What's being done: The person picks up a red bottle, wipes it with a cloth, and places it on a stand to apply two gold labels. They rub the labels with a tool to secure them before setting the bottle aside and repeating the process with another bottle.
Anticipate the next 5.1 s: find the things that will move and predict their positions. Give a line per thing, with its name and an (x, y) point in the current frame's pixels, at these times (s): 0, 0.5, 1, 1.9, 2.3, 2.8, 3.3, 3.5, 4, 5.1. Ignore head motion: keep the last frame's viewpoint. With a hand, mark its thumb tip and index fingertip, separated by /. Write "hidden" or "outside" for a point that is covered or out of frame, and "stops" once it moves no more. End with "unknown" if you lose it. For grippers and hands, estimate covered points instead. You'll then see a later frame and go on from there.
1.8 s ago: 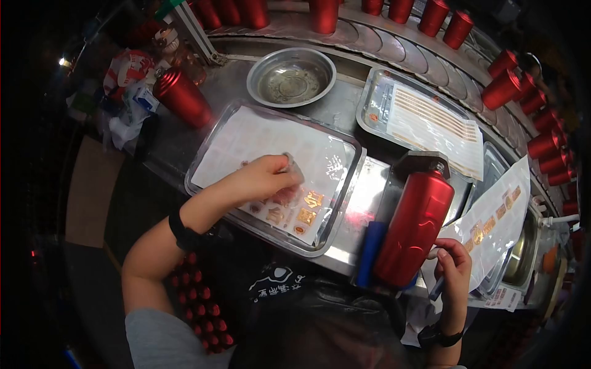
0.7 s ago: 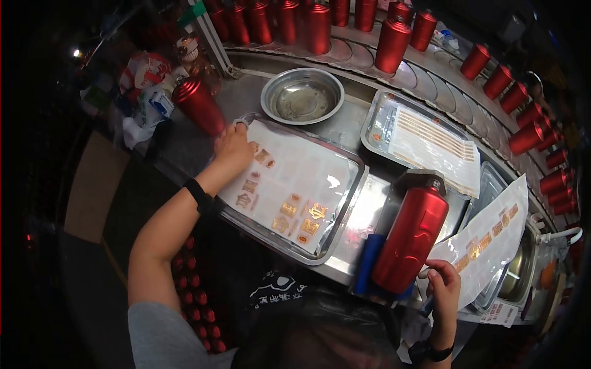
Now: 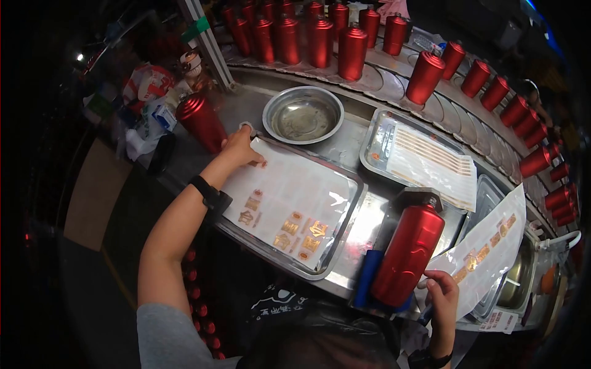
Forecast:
gold character label: (260, 163) (248, 137) (373, 240) (423, 249) (424, 248) (424, 249) (421, 246) stops
dark blue scraper: (427, 314) (422, 309) (416, 304) (428, 295) (429, 295) (427, 289) (427, 292) (420, 293) (419, 294) (433, 260)
left hand: (258, 155)/(248, 139) (246, 137)/(244, 133) (365, 238)/(378, 210) (430, 231)/(435, 209) (433, 230)/(439, 210) (430, 230)/(436, 209) (411, 232)/(410, 202) (420, 264)/(408, 217) (418, 262)/(405, 220) (420, 258)/(404, 223)
right hand: (431, 281)/(426, 274) (428, 287)/(427, 278) (399, 309)/(431, 272) (426, 265)/(440, 244) (433, 260)/(442, 242) (435, 252)/(440, 238) (436, 254)/(441, 238) (426, 258)/(439, 239) (422, 259)/(438, 239) (430, 222)/(438, 216)

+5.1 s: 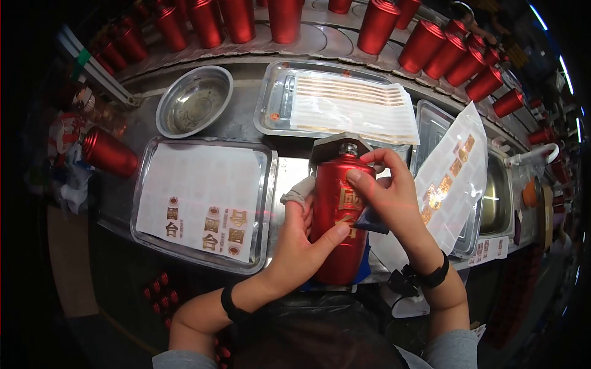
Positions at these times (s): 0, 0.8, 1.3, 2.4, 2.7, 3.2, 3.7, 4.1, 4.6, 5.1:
dark blue scraper: (370, 221) (374, 239) (375, 241) (371, 233) (372, 233) (371, 235) (370, 242) (371, 238) (370, 234) (380, 252)
left hand: (346, 226)/(318, 186) (345, 197)/(324, 166) (346, 202)/(325, 166) (343, 192)/(323, 162) (337, 188)/(320, 162) (340, 186)/(323, 162) (345, 201)/(321, 165) (342, 195)/(324, 167) (349, 185)/(327, 158) (339, 217)/(319, 179)
right hand: (349, 177)/(363, 165) (356, 199)/(372, 169) (355, 204)/(372, 169) (355, 192)/(368, 169) (363, 183)/(369, 166) (360, 189)/(369, 169) (354, 205)/(373, 167) (356, 197)/(371, 167) (358, 189)/(369, 169) (371, 207)/(370, 184)

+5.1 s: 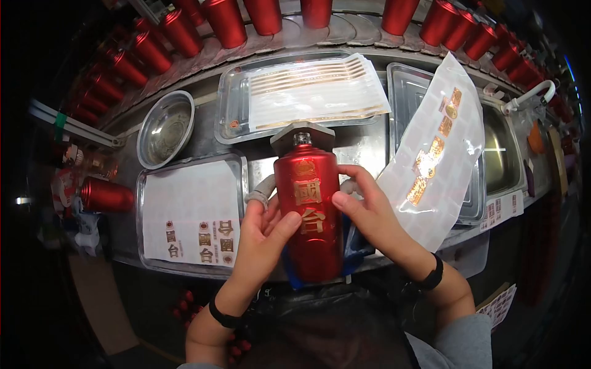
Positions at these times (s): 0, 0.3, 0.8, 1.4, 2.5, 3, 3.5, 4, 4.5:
dark blue scraper: (356, 242) (355, 244) (351, 250) (349, 258) (348, 247) (340, 237) (343, 235) (340, 234) (345, 235)
left hand: (298, 214)/(278, 177) (315, 223)/(282, 180) (315, 214)/(283, 177) (311, 228)/(280, 181) (309, 196)/(286, 168) (299, 183)/(288, 176) (292, 182)/(286, 169) (294, 183)/(288, 170) (302, 182)/(277, 154)
right hand: (332, 196)/(334, 170) (333, 197)/(336, 170) (329, 206)/(336, 172) (319, 232)/(340, 173) (331, 196)/(336, 170) (314, 190)/(336, 161) (314, 187)/(337, 163) (317, 181)/(338, 163) (315, 185)/(335, 162)

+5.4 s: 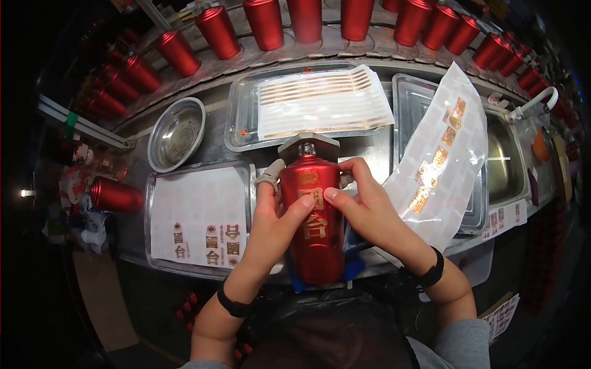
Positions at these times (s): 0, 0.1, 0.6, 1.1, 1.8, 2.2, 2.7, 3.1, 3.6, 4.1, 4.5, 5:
dark blue scraper: (353, 240) (353, 239) (361, 239) (362, 247) (364, 247) (360, 257) (359, 258) (358, 258) (351, 250) (352, 251) stops
left hand: (308, 195)/(283, 162) (305, 199)/(281, 165) (303, 195)/(280, 167) (310, 201)/(284, 169) (308, 202)/(283, 170) (313, 207)/(284, 172) stops
right hand: (326, 193)/(340, 171) (324, 193)/(340, 170) (329, 195)/(339, 170) (335, 204)/(339, 173) (346, 204)/(345, 181) (347, 217)/(341, 204) (351, 215)/(342, 205) (347, 216)/(342, 199) (335, 208)/(338, 203) (337, 205)/(338, 205) (333, 207)/(337, 208) (337, 204)/(342, 205)

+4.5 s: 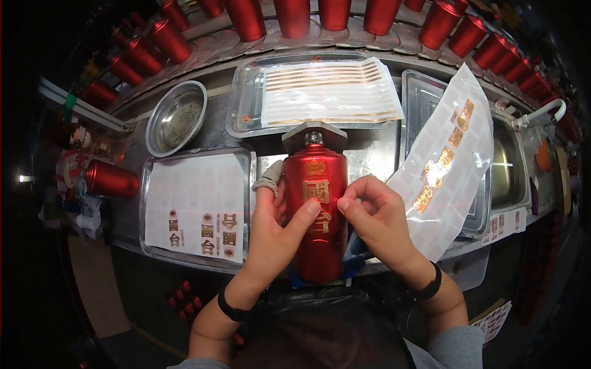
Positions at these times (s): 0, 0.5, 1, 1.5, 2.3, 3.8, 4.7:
dark blue scraper: (356, 247) (360, 247) (359, 246) (362, 248) (364, 266) (317, 219) (371, 197)
left hand: (317, 203)/(289, 164) (316, 202)/(289, 164) (315, 200)/(290, 163) (315, 200)/(292, 163) (315, 215)/(286, 176) (289, 222)/(281, 184) (326, 178)/(298, 150)
right hand: (339, 201)/(343, 203) (343, 199)/(347, 199) (342, 198)/(350, 197) (342, 199)/(350, 196) (339, 226)/(351, 203) (310, 226)/(309, 206) (361, 190)/(378, 177)

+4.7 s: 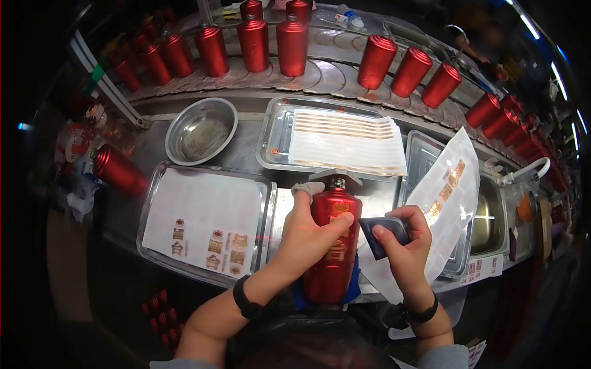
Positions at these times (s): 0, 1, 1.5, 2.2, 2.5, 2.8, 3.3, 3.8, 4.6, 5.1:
dark blue scraper: (382, 234) (385, 246) (383, 249) (343, 240) (309, 297) (321, 283) (373, 238) (375, 247) (382, 279) (371, 282)
left hand: (349, 216)/(325, 190) (340, 238)/(341, 219) (340, 239)/(344, 220) (285, 262)/(292, 240) (285, 255)/(293, 240) (301, 252)/(302, 227) (327, 249)/(307, 213) (330, 248)/(310, 212) (337, 294)/(340, 273) (313, 262)/(316, 243)
right hand: (376, 228)/(389, 220) (382, 237)/(394, 228) (380, 241)/(393, 230) (344, 257)/(338, 244) (322, 297)/(312, 289) (327, 297)/(321, 294) (368, 233)/(376, 228) (370, 244)/(380, 242) (372, 282)/(383, 275) (359, 284)/(371, 278)

